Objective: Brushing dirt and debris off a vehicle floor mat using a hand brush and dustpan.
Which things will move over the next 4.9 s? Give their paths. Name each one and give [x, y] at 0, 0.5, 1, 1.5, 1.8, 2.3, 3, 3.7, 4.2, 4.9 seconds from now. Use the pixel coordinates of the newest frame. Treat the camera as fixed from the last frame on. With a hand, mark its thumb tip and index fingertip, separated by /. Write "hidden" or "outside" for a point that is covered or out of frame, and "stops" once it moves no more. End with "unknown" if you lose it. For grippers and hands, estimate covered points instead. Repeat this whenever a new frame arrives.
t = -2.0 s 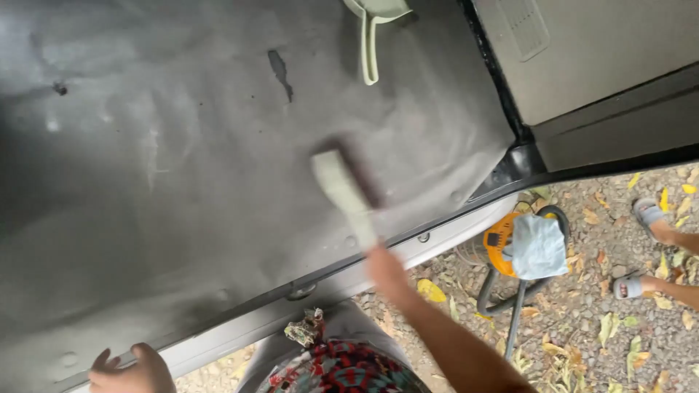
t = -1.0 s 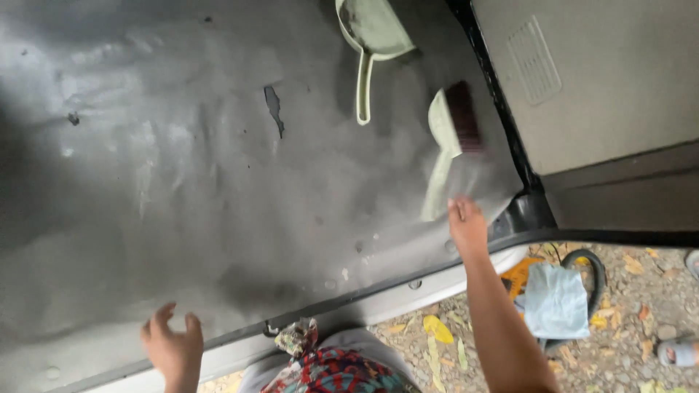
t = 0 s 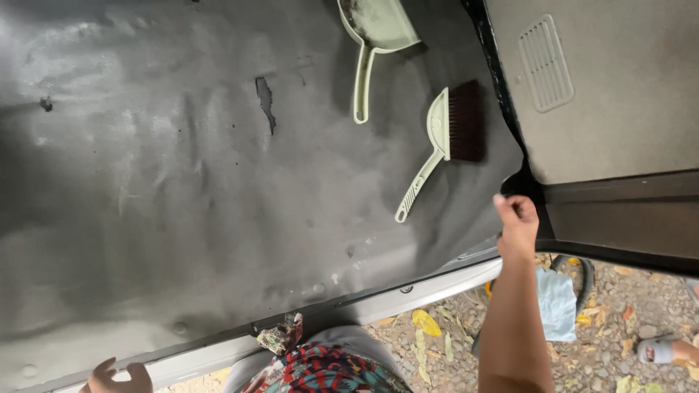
pale green hand brush with dark bristles: [443, 142] [443, 142] [435, 97] [490, 135] [486, 235] [454, 30] [448, 148] [515, 283] [425, 179] [489, 168]
left hand: [128, 367]/[110, 362] [141, 356]/[129, 350] unknown
right hand: [500, 198]/[509, 202] [432, 194]/[447, 196] [440, 151]/[447, 160] [493, 193]/[490, 200] [517, 285]/[518, 317] [459, 86]/[460, 105] [401, 221]/[400, 230] [457, 290]/[468, 293] [388, 227]/[378, 224] [442, 204]/[432, 215]

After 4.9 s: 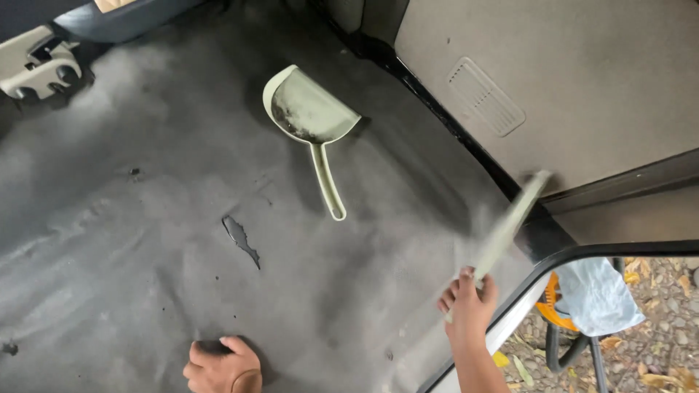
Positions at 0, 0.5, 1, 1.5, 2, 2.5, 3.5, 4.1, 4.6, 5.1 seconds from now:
pale green hand brush with dark bristles: [506, 229] [416, 96] [373, 63] [405, 111] [537, 305] [435, 215] [221, 66] outside [150, 271] [174, 166]
left hand: [222, 340]/[194, 348] [224, 340]/[197, 346] [224, 342]/[195, 347] [227, 341]/[194, 347] [223, 340]/[190, 347] [223, 338]/[194, 347] [230, 336]/[200, 342] [241, 348]/[233, 352] [242, 337]/[213, 339] [237, 338]/[210, 340]
right hand: [467, 266]/[464, 284] [424, 156]/[429, 157] [399, 98]/[405, 101] [428, 154]/[429, 143] [533, 379]/[546, 362] [446, 297]/[457, 277] [263, 107]/[257, 90] [146, 373]/[123, 368] [236, 299]/[215, 278] [229, 223]/[220, 195]

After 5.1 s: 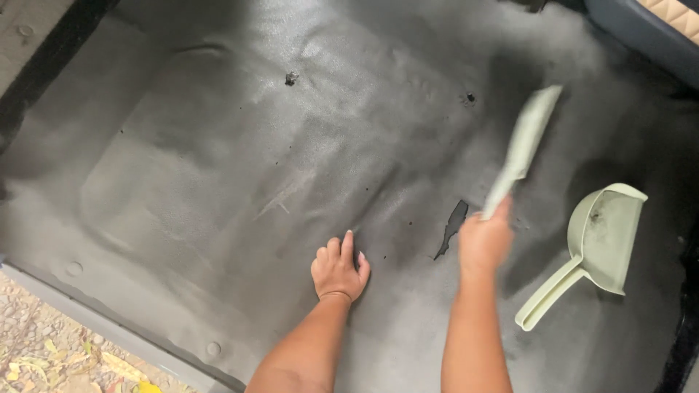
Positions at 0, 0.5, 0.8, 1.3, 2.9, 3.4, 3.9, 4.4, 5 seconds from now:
pale green hand brush with dark bristles: [524, 147] [471, 140] [380, 176] [379, 181] outside [515, 0] [537, 27] [529, 23] [534, 34]
left hand: [360, 257]/[350, 234] [361, 258]/[350, 234] [361, 258]/[351, 236] [361, 258]/[348, 232] [487, 46]/[490, 47] [506, 59]/[512, 57] [512, 78]/[521, 74] [506, 63]/[512, 63] [502, 73]/[503, 76]
right hand: [480, 216]/[506, 197] [451, 212]/[476, 200] [394, 250]/[402, 226] [376, 275]/[392, 243] [436, 243]/[471, 247] [429, 250]/[465, 251] [430, 247]/[467, 249] [433, 244]/[470, 247] [434, 243]/[473, 244]

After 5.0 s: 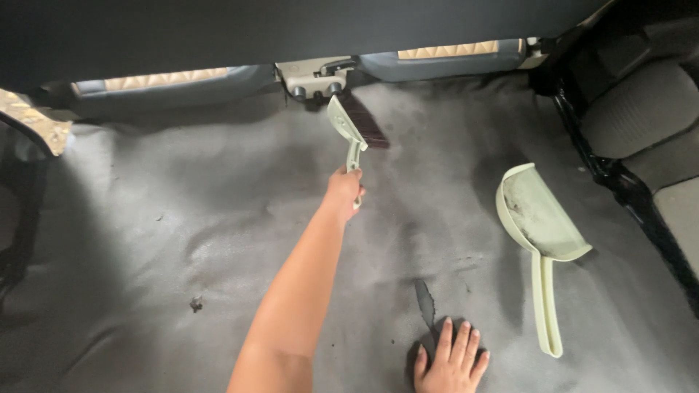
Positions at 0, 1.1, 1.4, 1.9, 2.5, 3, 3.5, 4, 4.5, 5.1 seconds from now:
pale green hand brush with dark bristles: [355, 131] [395, 123] [362, 110] [272, 114] [294, 111] [354, 95] [340, 103] [334, 114] [315, 105] [202, 137]
left hand: [357, 170]/[360, 168] [374, 170]/[373, 159] [332, 158]/[334, 161] [285, 163]/[282, 155] [308, 159]/[311, 159] [353, 137]/[356, 138] [336, 146]/[338, 147] [352, 160]/[352, 160] [323, 142]/[324, 148] [238, 177]/[232, 173]
right hand: [420, 345]/[451, 319] [423, 354]/[453, 325] [422, 353]/[451, 325] [425, 354]/[453, 326] [425, 350]/[454, 323] [421, 350]/[453, 325] [421, 352]/[450, 324] [426, 359]/[454, 330] [424, 354]/[452, 325] [427, 351]/[455, 325]

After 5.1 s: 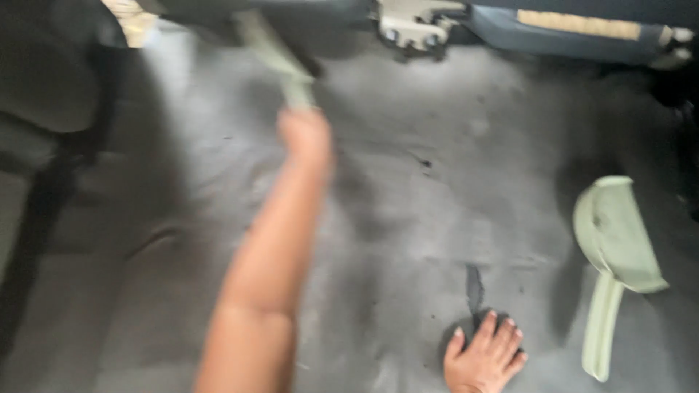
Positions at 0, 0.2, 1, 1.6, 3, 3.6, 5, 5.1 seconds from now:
pale green hand brush with dark bristles: [282, 60] [403, 76] [222, 61] [104, 270] outside outside [350, 385] [328, 383]
left hand: [307, 112]/[301, 106] [390, 146]/[387, 132] [243, 116]/[233, 101] [175, 299]/[171, 297] outside outside outside outside
right hand: [458, 330]/[495, 314] [461, 328]/[497, 313] [465, 327]/[497, 313] [466, 317]/[497, 304] [461, 306]/[493, 291] stops

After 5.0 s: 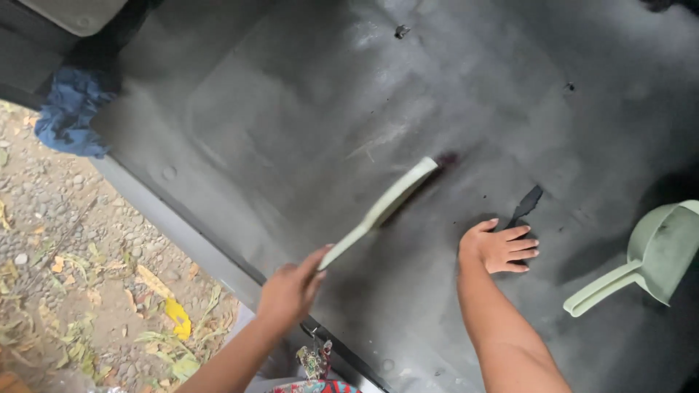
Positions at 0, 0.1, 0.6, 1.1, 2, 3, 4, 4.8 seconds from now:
pale green hand brush with dark bristles: [388, 205] [367, 197] [293, 158] [159, 47] [438, 11] outside [415, 81] [441, 145]
left hand: [324, 276]/[329, 247] [317, 263]/[313, 246] [258, 259]/[250, 231] [155, 154]/[143, 129] [377, 55]/[375, 55] [362, 19]/[351, 31] [366, 144]/[391, 154] [314, 139]/[307, 131]
right hand: [496, 224]/[529, 230] [496, 225]/[529, 231] [497, 222]/[528, 230] [493, 226]/[527, 233] [490, 232]/[526, 236] [493, 229]/[528, 235] [493, 231]/[531, 237] [351, 150]/[354, 150]

